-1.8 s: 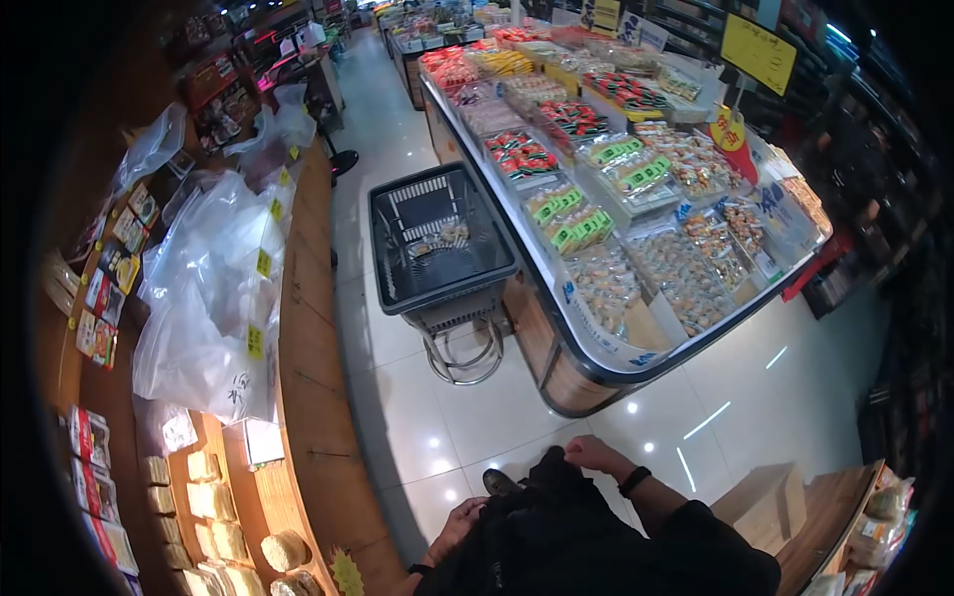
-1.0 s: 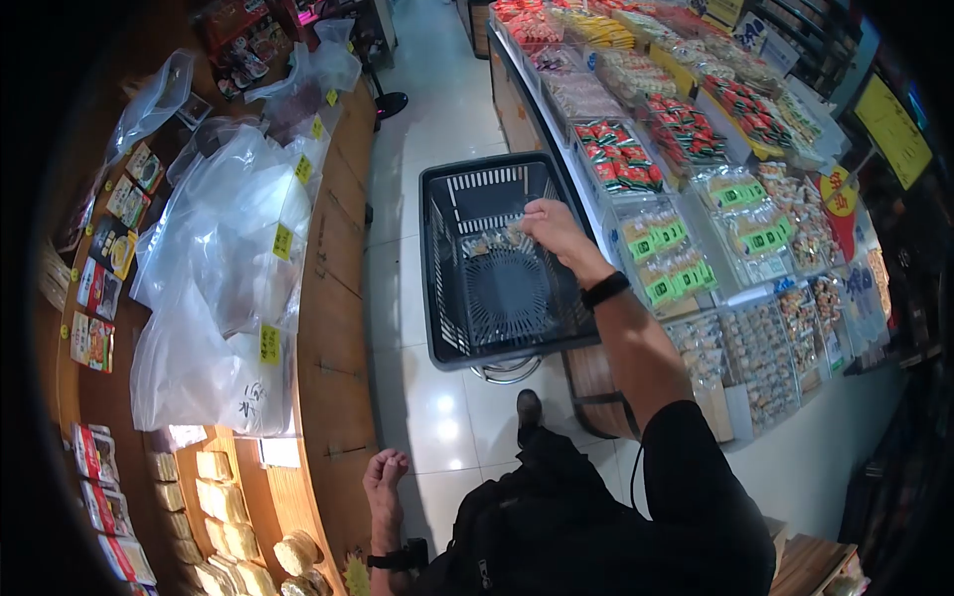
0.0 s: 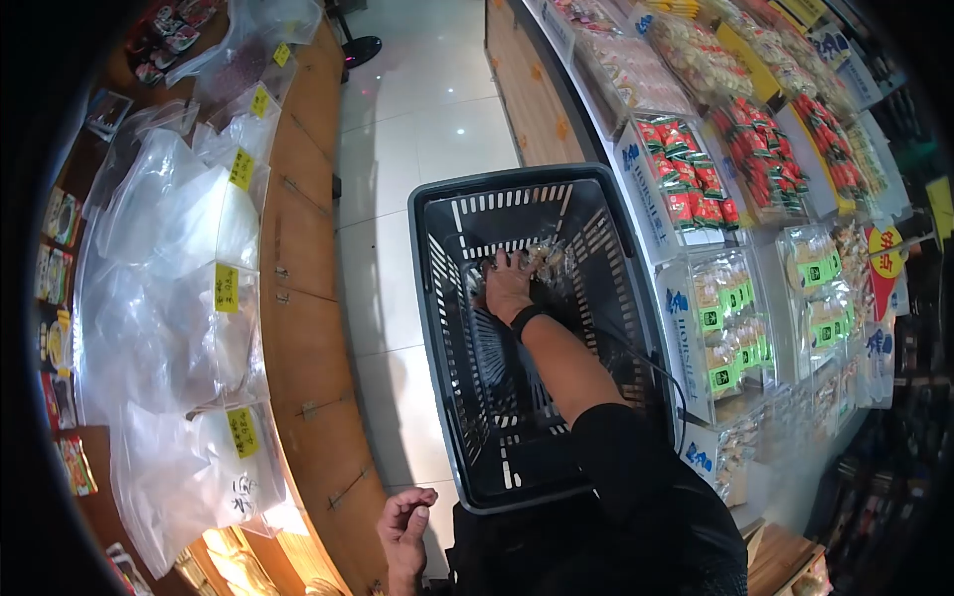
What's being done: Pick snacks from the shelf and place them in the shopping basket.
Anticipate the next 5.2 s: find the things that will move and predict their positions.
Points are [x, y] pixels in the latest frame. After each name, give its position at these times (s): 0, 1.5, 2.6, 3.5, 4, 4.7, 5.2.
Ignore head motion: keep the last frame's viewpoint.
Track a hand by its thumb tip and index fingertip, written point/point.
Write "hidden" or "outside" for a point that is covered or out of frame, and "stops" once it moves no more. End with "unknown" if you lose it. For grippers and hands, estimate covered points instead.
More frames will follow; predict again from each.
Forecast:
bunch of clear-wrapped snacks: [489, 277] [513, 283] [609, 527] [728, 549] [761, 512] [774, 469] [756, 471]
clear-wrapped snack packet: hidden hidden hidden hidden [783, 546] [784, 505] [753, 468]
left hand: [426, 509]/[422, 495] [413, 513]/[412, 505] [620, 544]/[645, 498] [741, 552]/[752, 542] [776, 515]/[780, 508] [789, 464]/[791, 469] [772, 464]/[778, 464]
right hand: [480, 301]/[491, 267] [513, 307]/[507, 288] [615, 561]/[625, 527] [751, 582]/[777, 564] [779, 553]/[793, 535] [783, 515]/[789, 500] [755, 477]/[763, 462]

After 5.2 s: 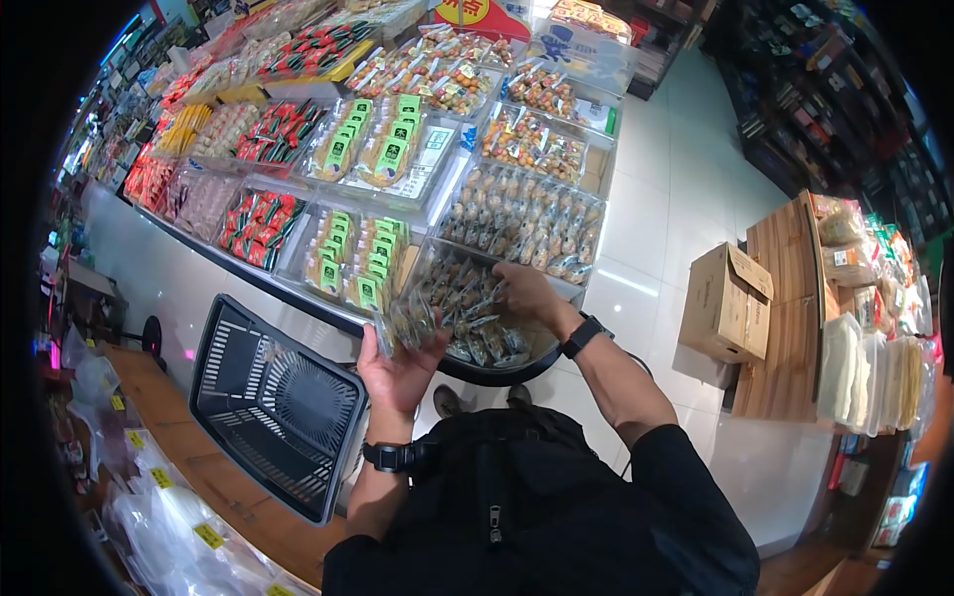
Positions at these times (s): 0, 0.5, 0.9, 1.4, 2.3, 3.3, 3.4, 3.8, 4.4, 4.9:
bunch of clear-wrapped snacks: [407, 323] [416, 333] [426, 336] [457, 336] [437, 346] [443, 346] [443, 347] [438, 353] [474, 359] [451, 353]
clear-wrapped snack packet: [493, 291] [505, 306] [500, 306] hidden hidden hidden hidden hidden hidden hidden
clear-wrapped snack packet: hidden hidden hidden [481, 328] [493, 305] [502, 313] [498, 316] [517, 310] hidden hidden
clear-wrapped snack packet: hidden hidden hidden hidden hidden hidden hidden hidden [499, 327] [534, 306]
left hand: [362, 322]/[407, 297] [373, 333]/[415, 315] [384, 332]/[426, 316] [425, 323]/[459, 312] [410, 337]/[446, 332] [416, 333]/[449, 330] [416, 333]/[449, 331] [411, 340]/[442, 336] [462, 352]/[479, 333] [434, 346]/[445, 333]
right hand: [509, 291]/[498, 275] [523, 316]/[520, 308] [516, 311]/[513, 306] [497, 335]/[477, 315] [517, 310]/[507, 299] [511, 308]/[522, 308] [511, 307]/[519, 308] [531, 302]/[536, 304] [522, 333]/[512, 322] [549, 299]/[537, 287]

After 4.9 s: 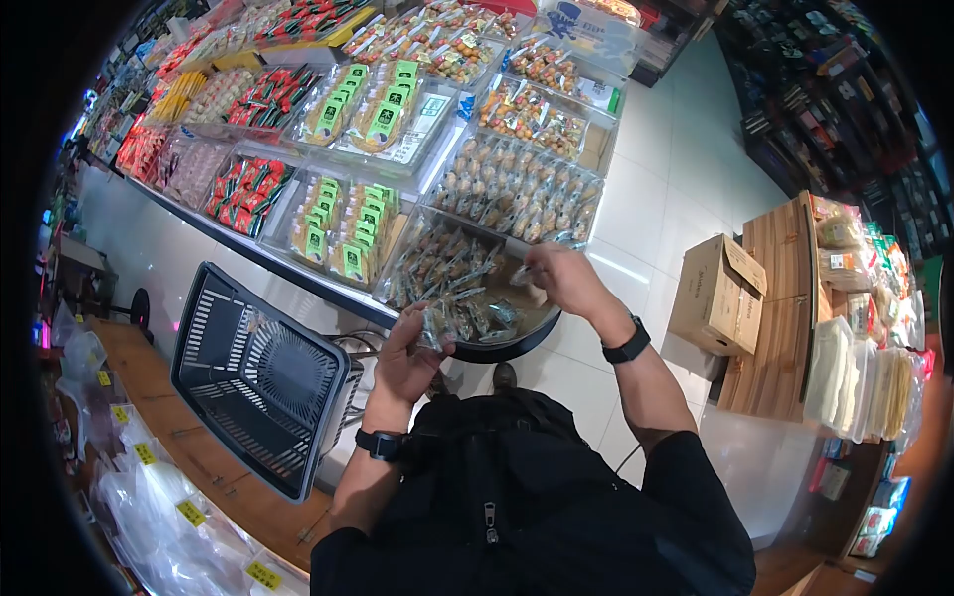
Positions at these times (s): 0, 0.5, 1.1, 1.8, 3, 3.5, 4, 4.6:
bunch of clear-wrapped snacks: [435, 325] [424, 329] [428, 329] [430, 325] [433, 323] [434, 321] [447, 316] [463, 319]
clear-wrapped snack packet: [525, 280] [485, 280] [493, 293] [517, 299] [494, 303] [498, 300] [500, 297] [505, 294]
left hand: [417, 317]/[429, 304] [404, 321]/[415, 308] [408, 316]/[423, 307] [407, 315]/[423, 308] [413, 313]/[428, 306] [412, 309]/[432, 299] [425, 304]/[446, 291] [437, 309]/[455, 291]
right hand: [540, 274]/[529, 261] [499, 283]/[494, 266] [507, 315]/[505, 302] [527, 297]/[517, 288] [499, 312]/[503, 300] [508, 301]/[509, 294] [516, 306]/[510, 300] [521, 289]/[517, 285]

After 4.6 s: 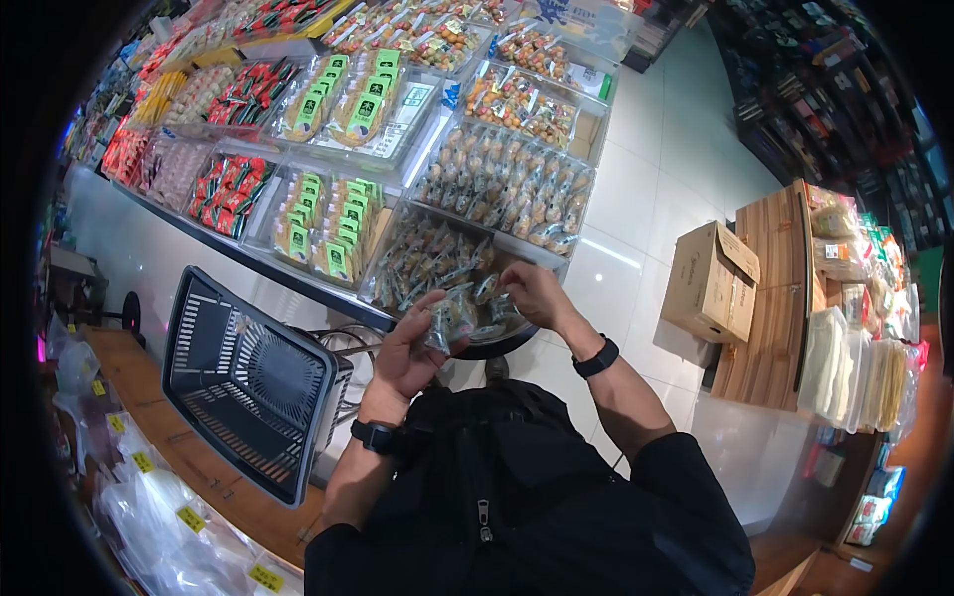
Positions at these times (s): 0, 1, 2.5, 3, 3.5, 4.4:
bunch of clear-wrapped snacks: [450, 320] [478, 316] stops
left hand: [422, 312]/[441, 291] [464, 305]/[478, 289] [482, 319]/[487, 294] stops
right hand: [510, 285]/[506, 281] [497, 265]/[492, 287] [509, 273]/[511, 256] [520, 289]/[514, 275] [525, 285]/[521, 263] [518, 269]/[518, 264]

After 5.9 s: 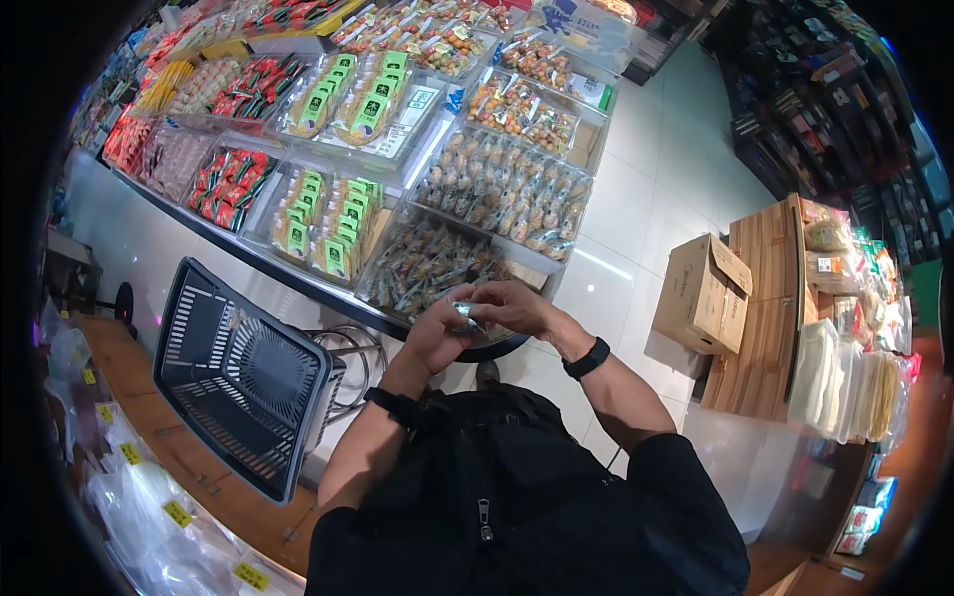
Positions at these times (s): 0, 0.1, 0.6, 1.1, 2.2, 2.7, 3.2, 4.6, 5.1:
bunch of clear-wrapped snacks: [470, 316] [470, 316] [481, 313] [484, 310] [495, 296] [497, 296] hidden hidden hidden
left hand: [463, 316]/[481, 290] [469, 317]/[484, 292] [486, 325]/[488, 303] [489, 324]/[489, 300] [479, 323]/[476, 299] [477, 322]/[474, 298] [463, 323]/[469, 304] [248, 311]/[232, 310] [252, 316]/[241, 308]
right hand: [472, 312]/[472, 311] [475, 313]/[471, 307] [491, 321]/[486, 299] [495, 316]/[495, 302] [500, 306]/[508, 296] [511, 302]/[507, 297] [522, 299]/[519, 292] [390, 419]/[377, 401] [372, 407]/[364, 389]

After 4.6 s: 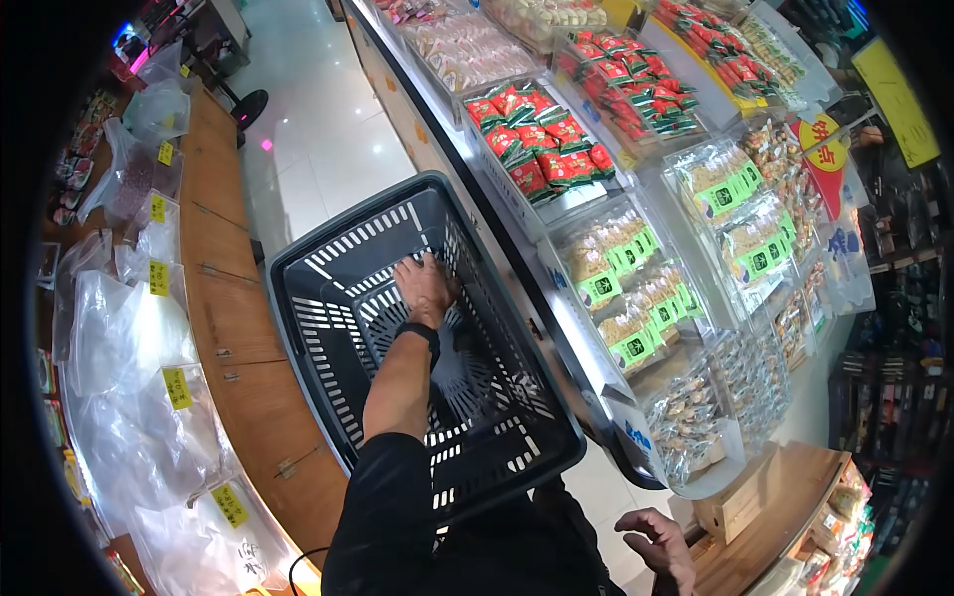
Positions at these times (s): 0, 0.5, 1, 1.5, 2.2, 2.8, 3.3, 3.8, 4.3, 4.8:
small bunch of clear-wrapped snacks: [440, 280] [432, 273] [416, 278] [658, 469] [728, 515] [707, 492] [691, 486] [702, 493] [727, 495] [726, 491]
left hand: [449, 280]/[428, 261] [448, 287]/[439, 266] [425, 279]/[421, 260] [656, 502]/[668, 448] [721, 502]/[719, 491] [710, 490]/[709, 481] [694, 486]/[694, 478] [707, 497]/[707, 483] [741, 496]/[743, 488] [744, 495]/[746, 487]
right hand: [625, 542]/[624, 524] [614, 525]/[614, 507] [644, 494]/[645, 485] [668, 508]/[720, 467] [718, 526]/[742, 498] [724, 465]/[735, 454] [717, 461]/[730, 448] [732, 478]/[745, 465] [725, 512]/[734, 490] [727, 504]/[747, 485]

